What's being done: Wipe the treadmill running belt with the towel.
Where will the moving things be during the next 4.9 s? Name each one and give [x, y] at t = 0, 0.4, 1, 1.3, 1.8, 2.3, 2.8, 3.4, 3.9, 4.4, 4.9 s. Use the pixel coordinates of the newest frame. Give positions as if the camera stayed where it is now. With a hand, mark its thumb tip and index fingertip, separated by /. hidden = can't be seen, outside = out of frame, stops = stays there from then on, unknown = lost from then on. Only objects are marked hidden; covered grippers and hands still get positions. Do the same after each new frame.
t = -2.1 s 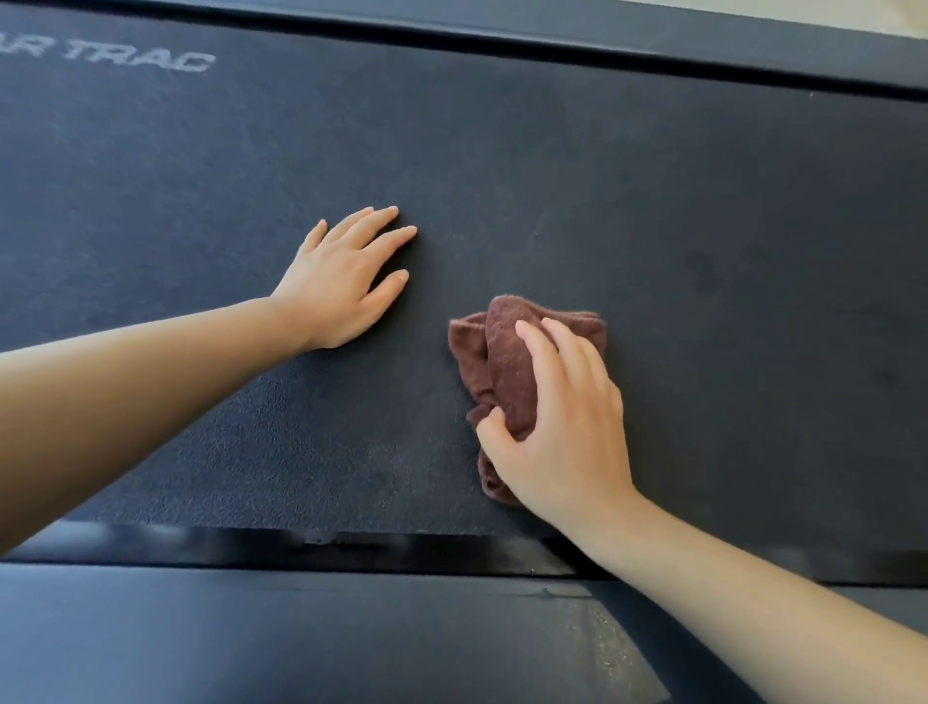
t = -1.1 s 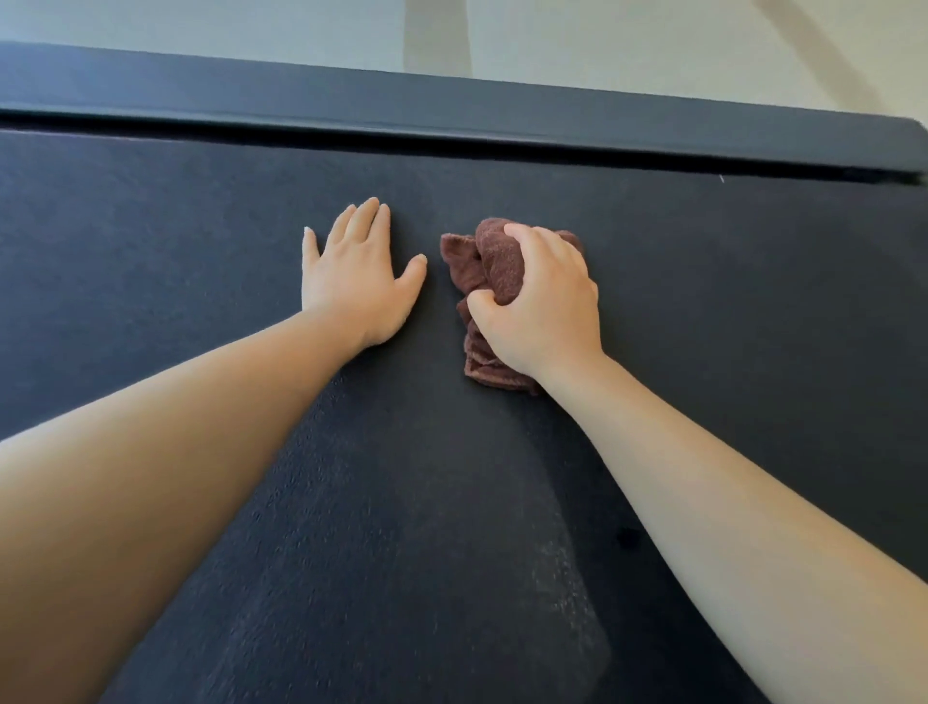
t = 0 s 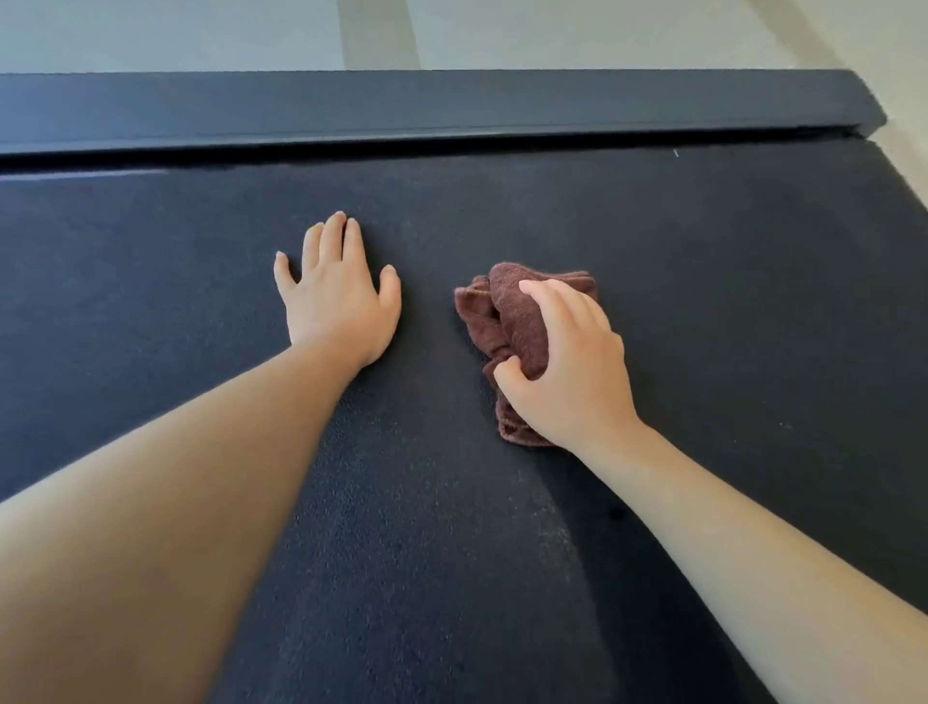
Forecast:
brown towel: [526, 345] [583, 429] [614, 360] [563, 247] [524, 198] [640, 368] outside outside [868, 625] [808, 459] [780, 416]
left hand: [385, 264]/[348, 218] [456, 328]/[418, 274] [506, 309]/[475, 258] [505, 309]/[477, 257] [508, 311]/[477, 259] [504, 315]/[476, 267] outside/[500, 619] outside/[487, 664] outside/[663, 596] [736, 545]/[698, 451] [719, 538]/[694, 456]
right hand: [503, 352]/[521, 282] [561, 434]/[576, 359] [594, 360]/[608, 293] [544, 245]/[560, 189] [508, 200]/[517, 149] [623, 375]/[632, 304] outside/[660, 627] outside/[627, 624] [845, 640]/[843, 539] [790, 462]/[796, 391] [766, 423]/[763, 353]

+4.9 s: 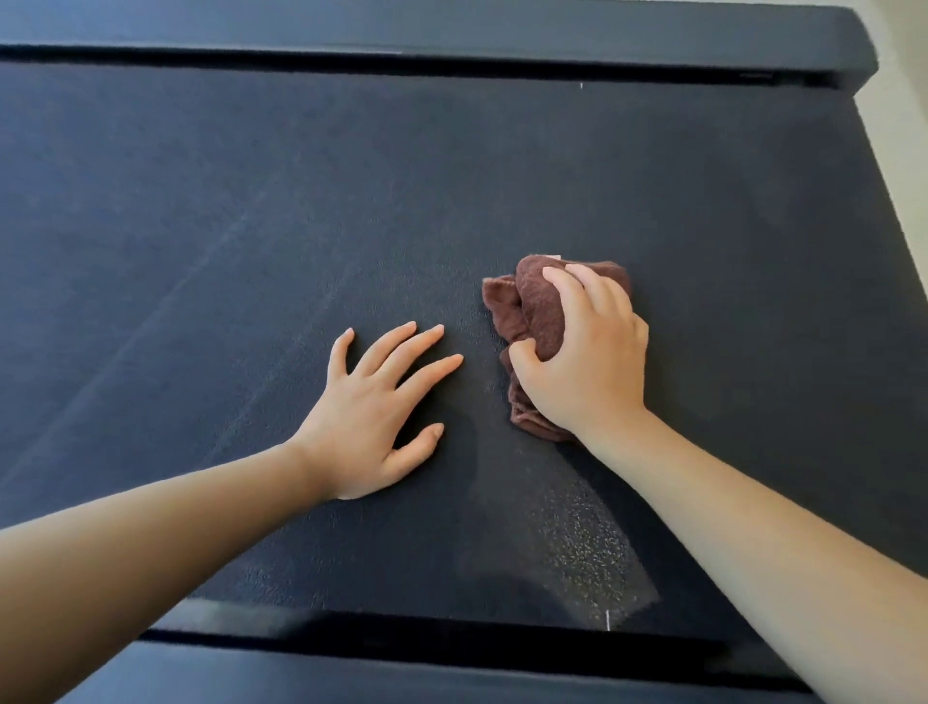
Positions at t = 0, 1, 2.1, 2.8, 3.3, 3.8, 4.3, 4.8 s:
brown towel: [544, 334] [568, 233] [521, 105] [694, 347] [671, 304] [692, 349] [778, 440] [829, 559]
left hand: [440, 424]/[455, 357] [475, 262]/[459, 214] [473, 181]/[461, 133] [553, 305]/[517, 240] [543, 308]/[524, 252] [542, 306]/[523, 254] [541, 307]/[525, 255] [659, 474]/[652, 393]
right hand: [519, 334]/[545, 272] [548, 234]/[570, 176] [502, 107]/[511, 56] [670, 357]/[676, 279] [651, 309]/[672, 244] [664, 334]/[686, 276] [757, 430]/[747, 376] [775, 579]/[781, 478]

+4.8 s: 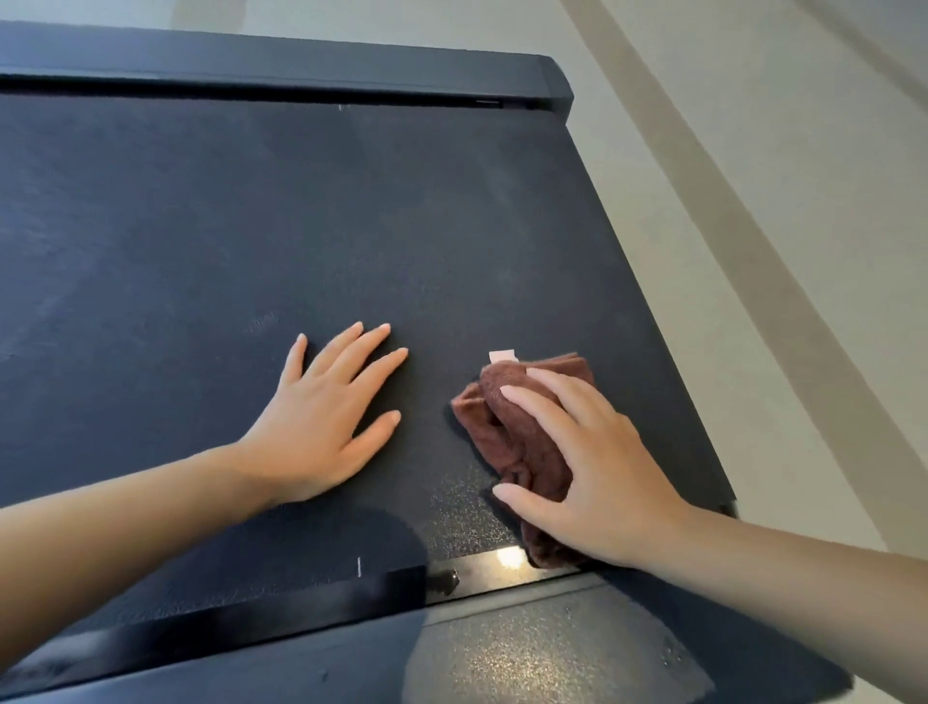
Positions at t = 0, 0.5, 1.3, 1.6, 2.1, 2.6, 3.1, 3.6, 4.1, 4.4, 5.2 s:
brown towel: [536, 450] [510, 446] [483, 232] [491, 172] [468, 118] [381, 140] [437, 140] [513, 128] [541, 127] [582, 224] [588, 443]
left hand: [397, 411]/[403, 348] [395, 411]/[402, 345] [428, 247]/[413, 204] [435, 191]/[421, 155] [436, 190]/[422, 156] [340, 182]/[318, 146] [344, 181]/[322, 149] [472, 171]/[453, 143] [473, 174]/[455, 144] [466, 178]/[451, 150] [497, 371]/[501, 325]
right hand: [496, 479]/[498, 392] [481, 450]/[477, 386] [464, 225]/[476, 188] [474, 163]/[482, 131] [455, 116]/[459, 87] [362, 138]/[361, 106] [421, 139]/[423, 106] [500, 123]/[505, 98] [529, 124]/[530, 94] [567, 228]/[563, 188] [559, 452]/[558, 387]

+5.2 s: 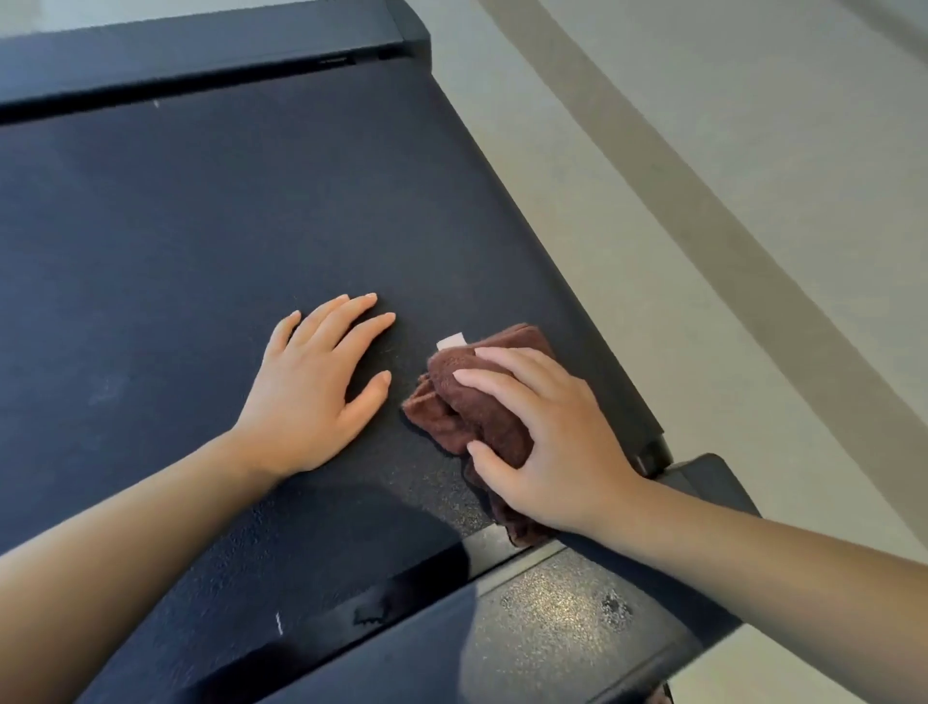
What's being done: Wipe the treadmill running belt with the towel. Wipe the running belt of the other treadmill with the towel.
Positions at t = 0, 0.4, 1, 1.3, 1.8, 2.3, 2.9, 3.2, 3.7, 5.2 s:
brown towel: [496, 424] [537, 401] [608, 376] outside hidden hidden hidden hidden hidden hidden
left hand: [388, 371]/[389, 317] [386, 371]/[387, 316] [491, 361]/[489, 292] outside/[924, 296] unknown
right hand: [468, 442]/[454, 373] [498, 412]/[511, 331] [590, 370]/[599, 304] outside unknown

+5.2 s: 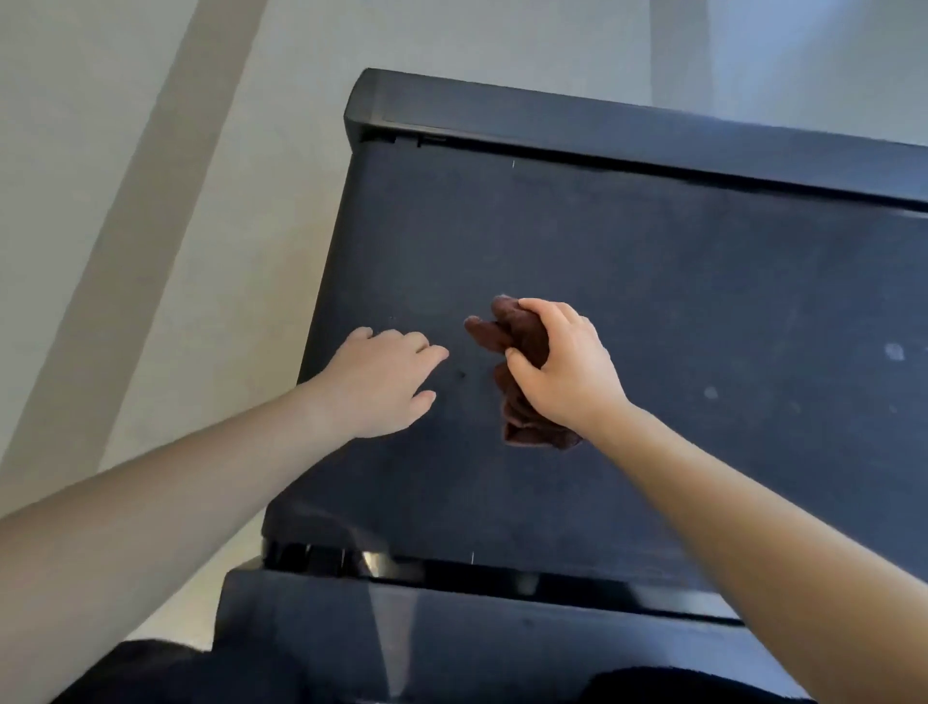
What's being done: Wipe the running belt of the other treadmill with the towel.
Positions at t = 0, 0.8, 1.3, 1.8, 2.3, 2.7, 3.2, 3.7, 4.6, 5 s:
brown towel: [526, 348] [490, 356] [476, 350] [436, 326] [388, 336] [389, 293] [403, 224] [404, 202] [350, 241] [325, 365]
left hand: [438, 385]/[447, 344] [416, 397]/[424, 359] [413, 399]/[423, 360] [371, 431]/[381, 388] [338, 399]/[334, 349] [339, 292]/[332, 253] [368, 220]/[362, 189] [359, 234]/[350, 199] [315, 337]/[316, 304] [272, 346]/[281, 326]
right hand: [510, 350]/[513, 304] [476, 365]/[489, 313] [463, 355]/[475, 305] [424, 328]/[436, 285] [375, 338]/[385, 293] [374, 289]/[386, 250] [387, 222]/[408, 184] [389, 199]/[402, 166] [336, 240]/[349, 204] [307, 368]/[325, 323]

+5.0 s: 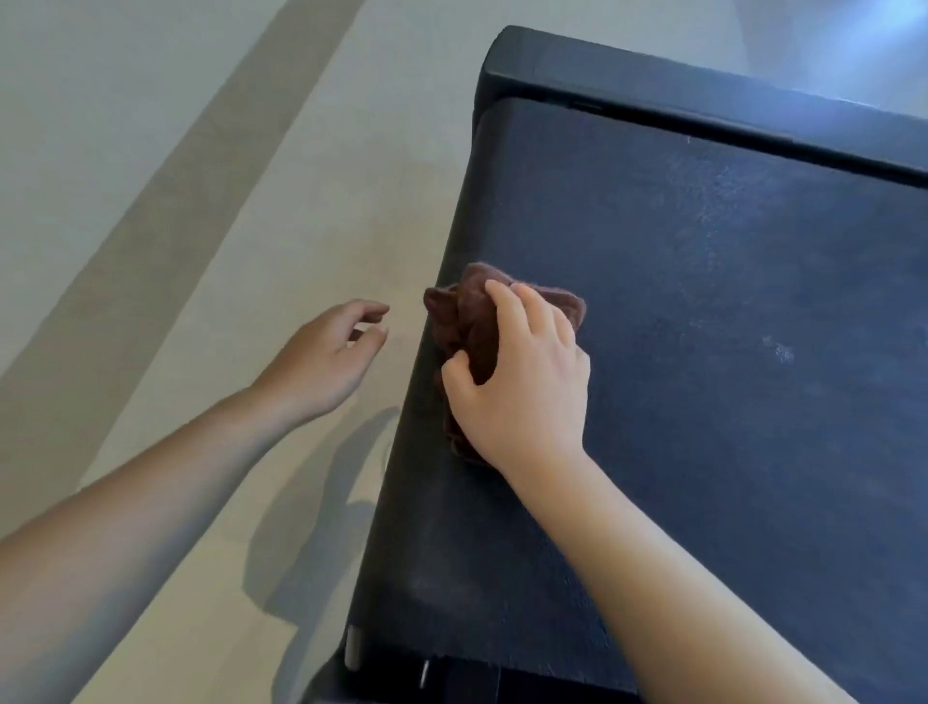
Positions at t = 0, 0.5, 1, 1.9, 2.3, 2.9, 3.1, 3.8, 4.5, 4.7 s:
brown towel: [478, 345] [481, 369] [666, 507] [690, 452] [717, 457] [768, 359] [780, 396] [796, 491] [782, 291] [773, 245]
left hand: [386, 317]/[391, 297] [299, 439]/[311, 413] [523, 411]/[529, 376] [566, 488]/[574, 425] [599, 500]/[613, 435] [685, 418]/[686, 350] [675, 418]/[681, 356] [669, 416]/[682, 356] [699, 261]/[692, 216] [699, 262]/[695, 217]
right hand: [454, 346]/[485, 282] [459, 367]/[486, 304] [635, 507]/[673, 434] [668, 443]/[697, 380] [699, 461]/[710, 381] [752, 358]/[762, 303] [763, 397]/[782, 332] [776, 486]/[800, 416] [771, 284]/[783, 237] [763, 236]/[777, 195]

